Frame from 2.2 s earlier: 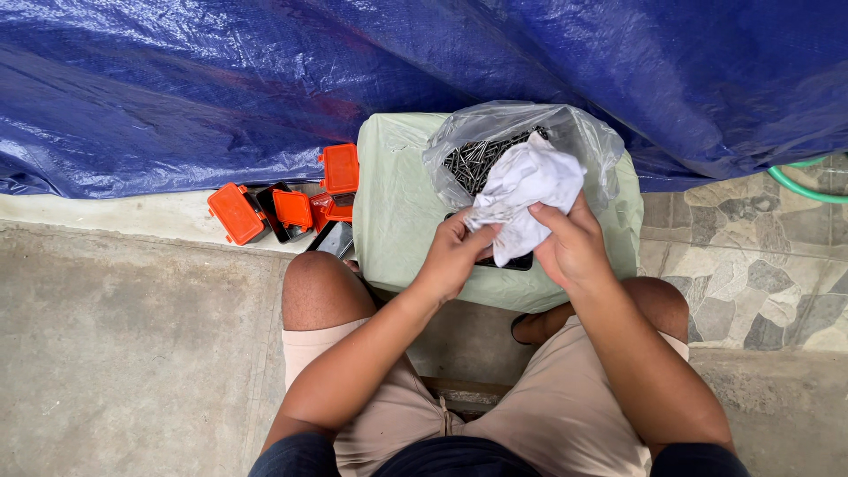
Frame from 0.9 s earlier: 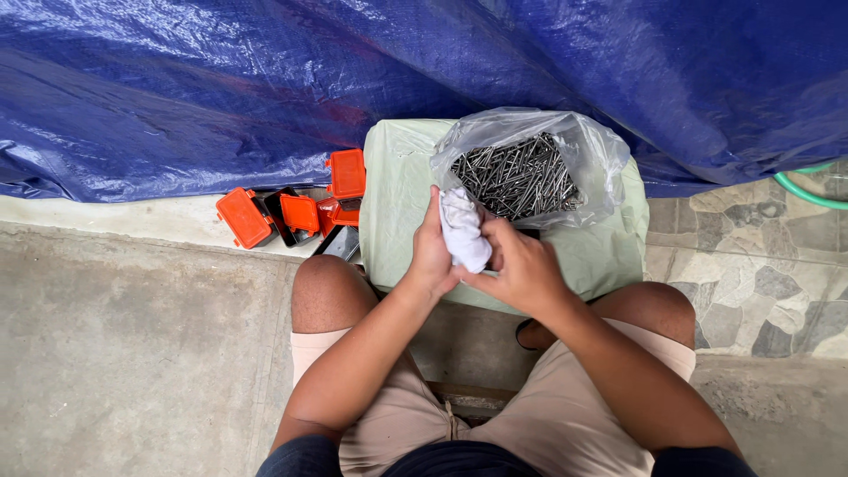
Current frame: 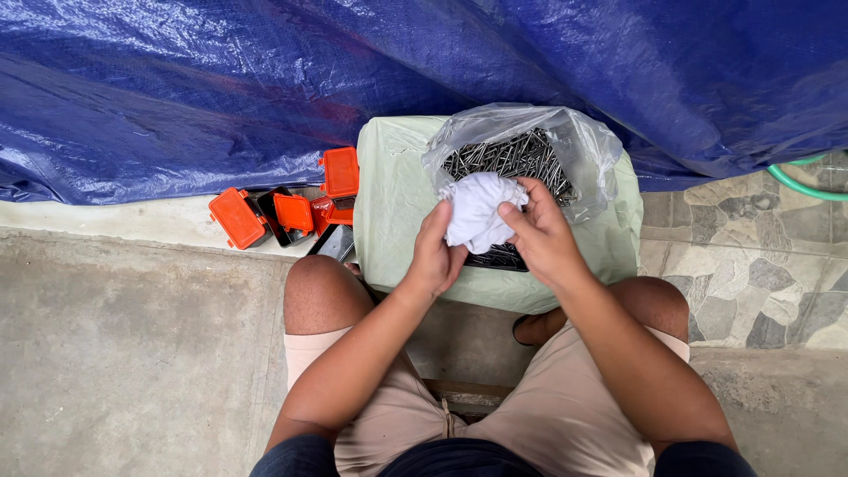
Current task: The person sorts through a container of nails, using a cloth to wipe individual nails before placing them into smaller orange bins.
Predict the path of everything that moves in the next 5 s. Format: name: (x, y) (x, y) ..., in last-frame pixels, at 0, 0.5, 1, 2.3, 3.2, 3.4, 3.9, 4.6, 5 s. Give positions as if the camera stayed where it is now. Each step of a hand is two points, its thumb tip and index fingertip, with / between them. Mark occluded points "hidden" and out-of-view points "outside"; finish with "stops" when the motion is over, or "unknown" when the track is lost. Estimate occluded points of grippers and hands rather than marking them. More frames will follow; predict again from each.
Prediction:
white cloth: (481, 209) (430, 189) (448, 198) (458, 206) (459, 207) (463, 210) (488, 245) (466, 215) (467, 215)
left hand: (451, 201)/(472, 186) (462, 196)/(439, 168) (456, 171)/(448, 170) (484, 210)/(474, 203) (465, 197)/(462, 169) (479, 208)/(477, 191) (501, 243)/(504, 232) (490, 226)/(487, 197) (490, 225)/(486, 198)
right hand: (503, 205)/(507, 182) (526, 172)/(528, 169) (520, 172)/(530, 167) (497, 207)/(495, 214) (490, 213)/(488, 220) (493, 212)/(491, 218) (498, 211)/(493, 208) (499, 223)/(491, 220) (499, 222)/(492, 219)

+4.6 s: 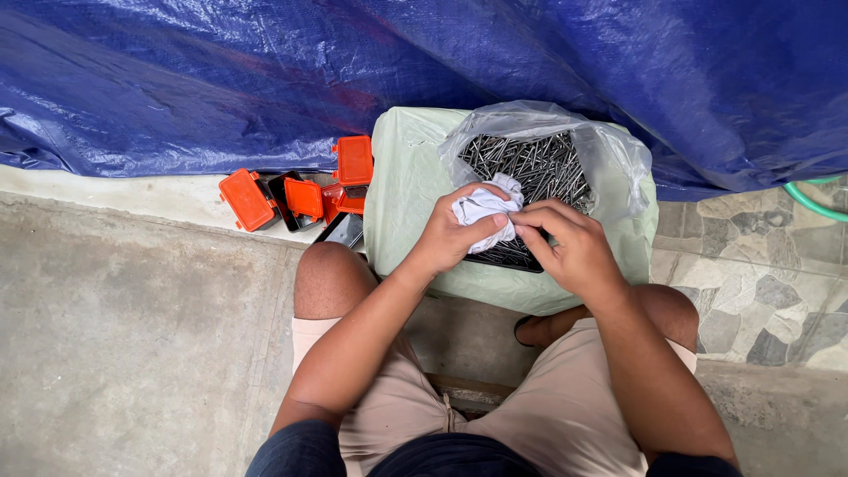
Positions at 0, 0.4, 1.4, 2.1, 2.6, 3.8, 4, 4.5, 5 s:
white cloth: (486, 212) (488, 213) (459, 187) (452, 184) (466, 185) (502, 244) (503, 251) (505, 222) (481, 203)
steel nail: hidden hidden hidden hidden (534, 173) (502, 225) (507, 226) (535, 206) (510, 209)
left hand: (510, 224)/(509, 196) (511, 223)/(509, 196) (478, 193)/(469, 166) (469, 182)/(460, 158) (479, 182)/(477, 154) (526, 253)/(530, 240) (519, 258)/(517, 249) (523, 224)/(524, 198) (503, 204)/(502, 193)
right hand: (521, 222)/(512, 219) (519, 222)/(513, 218) (547, 186)/(543, 180) (523, 182)/(530, 181) (561, 192)/(553, 186) (510, 219)/(511, 214) (514, 219)/(514, 219) (553, 191)/(555, 186) (526, 223)/(525, 217)

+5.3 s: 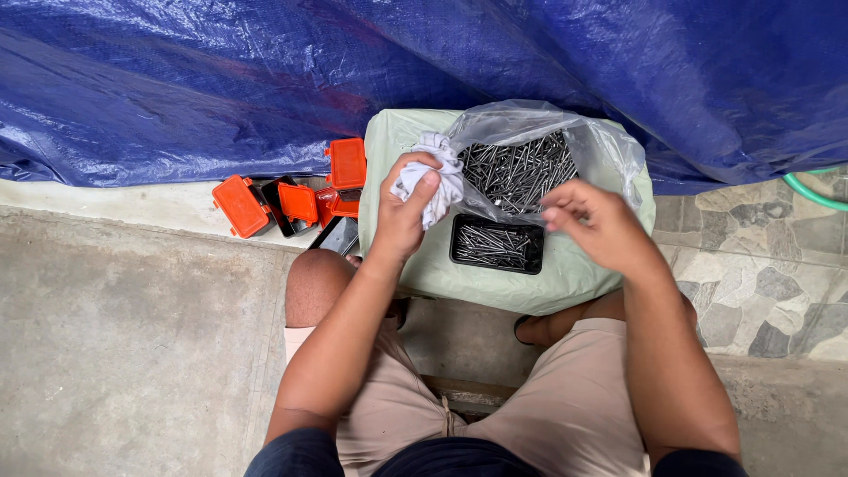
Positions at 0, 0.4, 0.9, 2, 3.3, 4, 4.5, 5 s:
white cloth: (431, 179) (448, 183) (455, 188) (462, 192) (479, 197) (487, 204) (494, 226) (486, 203)
steel nail: hidden hidden (511, 175) (491, 208) (493, 197) (498, 208) (505, 223) (488, 200)
left hand: (434, 170)/(437, 164) (458, 178)/(456, 165) (464, 181)/(465, 167) (475, 192)/(473, 168) (468, 194)/(486, 171) (500, 214)/(505, 190) (507, 246)/(511, 232) (470, 215)/(474, 165)
right hand: (547, 214)/(541, 203) (508, 184)/(504, 179) (515, 178)/(517, 168) (503, 212)/(500, 207) (505, 224)/(499, 237) (503, 235)/(503, 256) (513, 222)/(514, 217) (511, 216)/(513, 209)

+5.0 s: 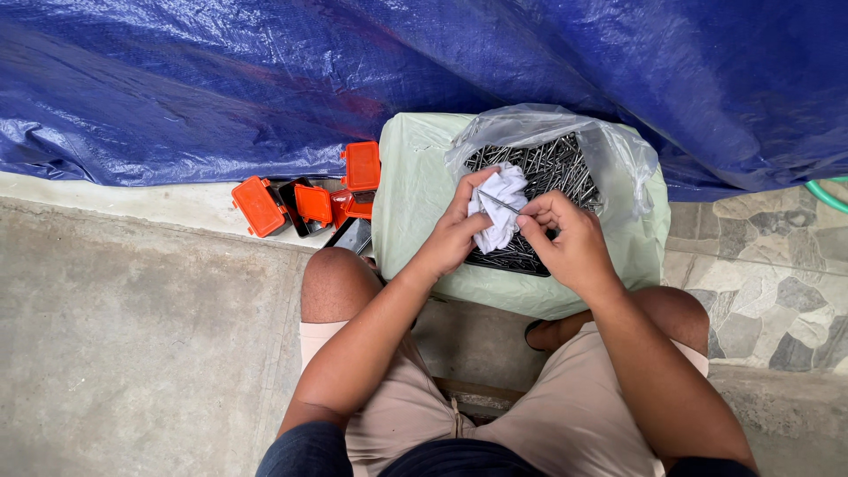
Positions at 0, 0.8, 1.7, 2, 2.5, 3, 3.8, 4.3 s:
white cloth: (498, 207) (492, 206) (448, 179) (460, 185) (459, 185) (497, 211) (504, 219) (499, 212)
steel nail: (500, 203) (519, 212) hidden hidden hidden hidden hidden hidden
left hand: (482, 218)/(487, 169) (498, 204)/(506, 189) (450, 177)/(452, 159) (465, 184)/(467, 166) (462, 179)/(465, 164) (507, 211)/(508, 194) (514, 233)/(514, 220) (510, 224)/(511, 200)
right hand: (522, 220)/(525, 213) (537, 222)/(538, 218) (528, 232)/(523, 227) (531, 196)/(547, 204) (565, 220)/(570, 230) (521, 222)/(520, 234) (507, 227)/(513, 214) (552, 211)/(553, 203)

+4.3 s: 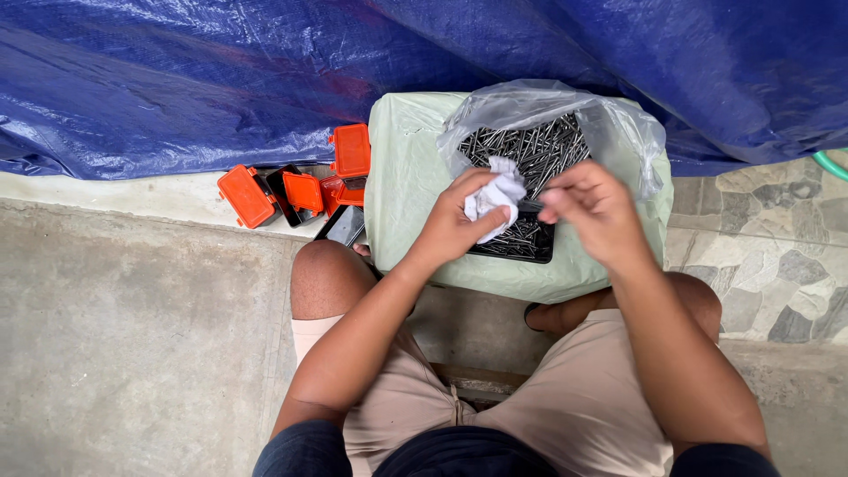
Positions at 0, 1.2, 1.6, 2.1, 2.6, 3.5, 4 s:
white cloth: (494, 197) (487, 194) (502, 202) (461, 219) (460, 180) (470, 183) (494, 201)
steel nail: (529, 203) (510, 205) (519, 202) hidden hidden (499, 204) (511, 203)
left hand: (507, 210)/(507, 184) (499, 197)/(501, 184) (514, 214)/(518, 199) (480, 221)/(481, 211) (474, 198)/(474, 184) (481, 187)/(485, 172) (503, 220)/(505, 205)
right hand: (551, 194)/(552, 185) (523, 213)/(523, 206) (529, 204)/(529, 203) (473, 217)/(473, 210) (469, 189)/(474, 181) (506, 205)/(504, 202) (505, 205)/(517, 188)

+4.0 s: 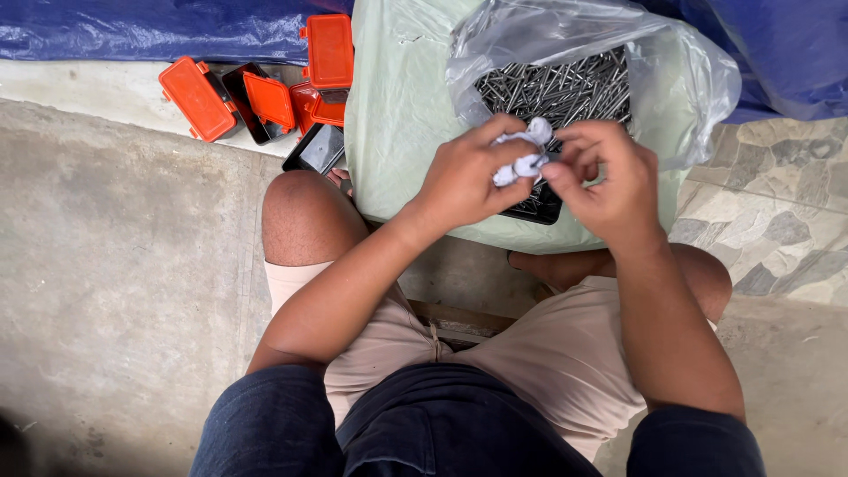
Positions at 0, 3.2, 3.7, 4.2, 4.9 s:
white cloth: (522, 152) (509, 150) (525, 164) (519, 139) (511, 134)
steel nail: (546, 159) hidden (538, 146) (566, 132) (536, 145)
left hand: (530, 177)/(536, 158) (524, 140)/(519, 149) (534, 178)/(541, 162) (532, 151)/(541, 119) (525, 140)/(535, 122)
right hand: (538, 161)/(556, 140) (554, 137)/(570, 165) (541, 141)/(550, 149) (591, 133)/(593, 126) (546, 146)/(543, 145)

